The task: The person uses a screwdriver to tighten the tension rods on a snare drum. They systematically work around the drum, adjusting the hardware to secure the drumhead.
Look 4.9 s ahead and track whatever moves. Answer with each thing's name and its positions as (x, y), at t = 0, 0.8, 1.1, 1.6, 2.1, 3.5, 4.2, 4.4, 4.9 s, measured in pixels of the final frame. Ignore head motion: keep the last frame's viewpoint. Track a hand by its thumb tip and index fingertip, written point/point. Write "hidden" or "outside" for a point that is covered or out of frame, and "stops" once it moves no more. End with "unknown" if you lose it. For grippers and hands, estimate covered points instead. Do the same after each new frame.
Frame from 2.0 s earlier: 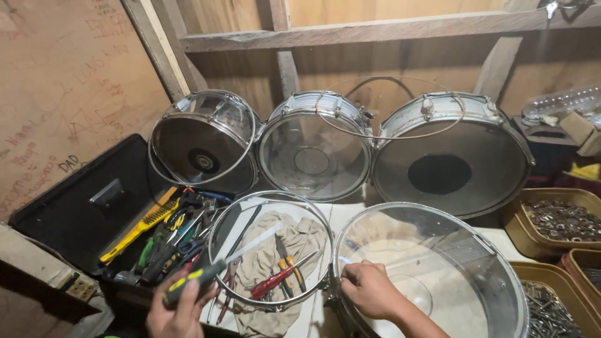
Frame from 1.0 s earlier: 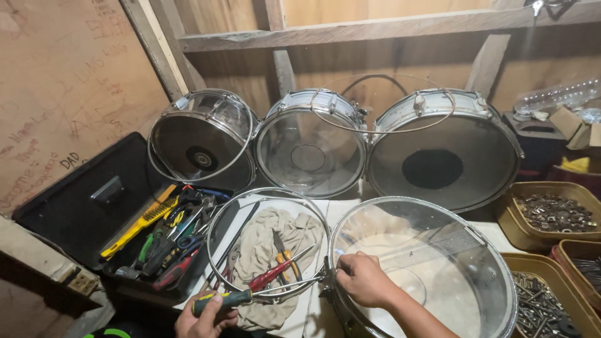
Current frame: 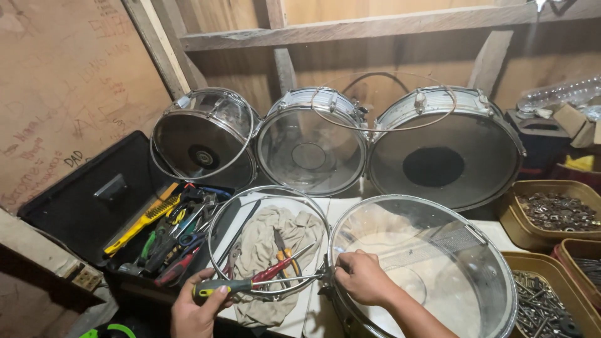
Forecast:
left hand: (223, 285)/(213, 272) (222, 287)/(211, 260) (217, 270)/(209, 257) (219, 266)/(212, 251) (214, 271)/(205, 252) (215, 263)/(216, 263) (216, 272)/(201, 256) (218, 284)/(212, 261) (207, 281)/(196, 269)

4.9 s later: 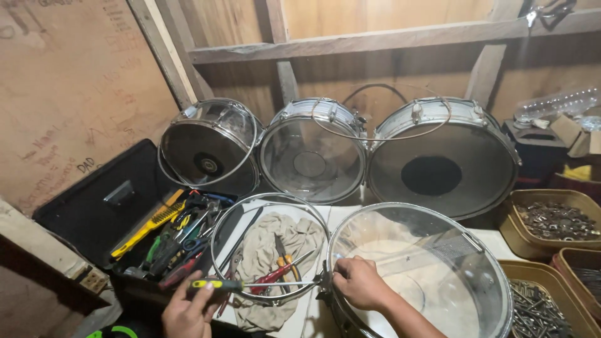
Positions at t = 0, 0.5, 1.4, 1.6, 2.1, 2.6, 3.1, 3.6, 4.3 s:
left hand: (210, 284)/(199, 272) (218, 284)/(209, 276) (216, 285)/(208, 278) (217, 282)/(210, 277) (218, 285)/(210, 278) (217, 284)/(209, 279) (219, 280)/(214, 280) (210, 284)/(213, 272) (202, 285)/(192, 266)

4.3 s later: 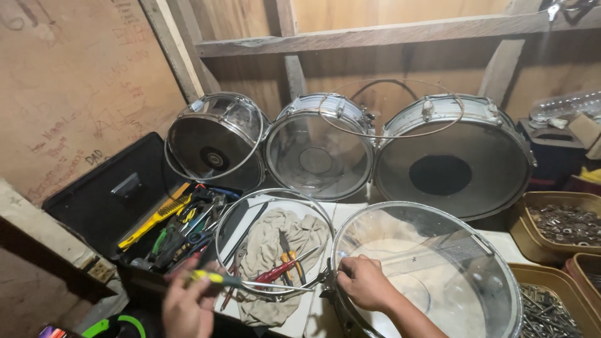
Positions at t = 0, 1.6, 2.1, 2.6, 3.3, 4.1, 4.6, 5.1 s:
green and yellow screwdriver: (240, 283) hidden hidden (185, 323) (294, 265) (303, 300) stops
pliers with dark red handles: (228, 294) (228, 294) (230, 295) (232, 295) (355, 237) (329, 258) stops
right hand: (339, 271)/(350, 281) (333, 271)/(340, 281) (333, 271)/(338, 279) (308, 278)/(303, 266) (335, 238)/(331, 239) (319, 260)/(323, 257) (311, 255)/(319, 256) (309, 255)/(319, 256)

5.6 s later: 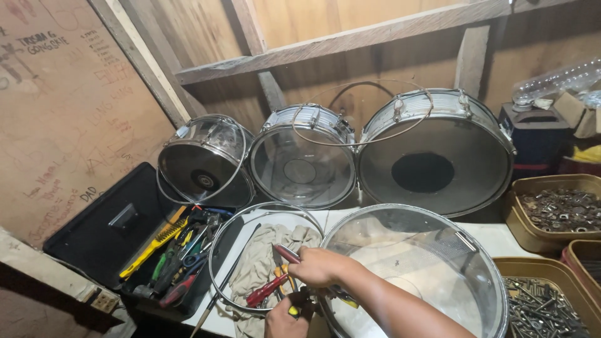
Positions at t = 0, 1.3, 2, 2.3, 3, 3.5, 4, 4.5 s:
left hand: (310, 306)/(306, 296) (303, 313)/(307, 297) (302, 281)/(307, 276) (309, 277)/(306, 273) (308, 319)/(301, 298) (311, 304)/(307, 294) (308, 308)/(303, 293) (305, 305)/(308, 295)
right hand: (291, 266)/(303, 269) (290, 261)/(298, 272) (305, 291)/(314, 276) (310, 287)/(316, 272) (302, 268)/(309, 268) (293, 268)/(305, 276) (299, 263)/(309, 274) (294, 269)/(304, 280)

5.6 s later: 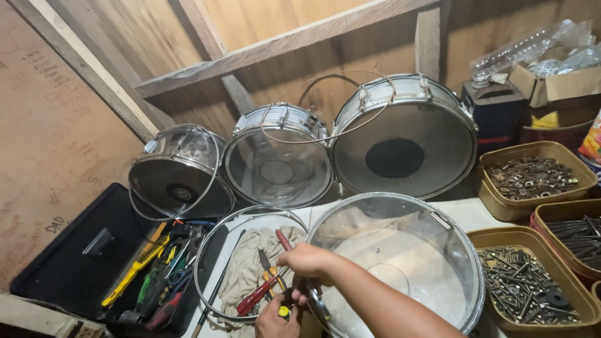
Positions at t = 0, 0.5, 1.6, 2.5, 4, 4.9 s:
green and yellow screwdriver: (285, 307) (286, 306) (286, 305) (284, 307) (285, 308) (225, 309)
pliers with dark red handles: (300, 267) (298, 269) (298, 268) (309, 234) (292, 246) (296, 247)
left hand: (298, 303)/(293, 297) (303, 299)/(295, 299) (296, 303)/(292, 294) (299, 303)/(290, 291) (300, 305)/(292, 294) (239, 303)/(231, 293)
right hand: (279, 264)/(293, 263) (275, 268)/(289, 267) (277, 264)/(289, 270) (286, 214)/(283, 220) (277, 228)/(273, 227) (284, 219)/(282, 230)

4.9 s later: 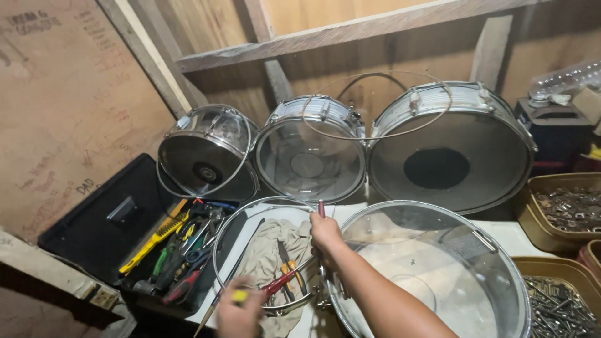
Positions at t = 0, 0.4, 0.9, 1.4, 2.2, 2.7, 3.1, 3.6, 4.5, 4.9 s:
left hand: (260, 291)/(252, 280) (197, 288)/(199, 288) (212, 287)/(215, 290) (210, 288)/(214, 291) (204, 285)/(222, 292) (210, 303)/(212, 283) (219, 284)/(216, 279) (217, 281)/(217, 294) (213, 284)/(216, 306) (217, 286)/(217, 298)

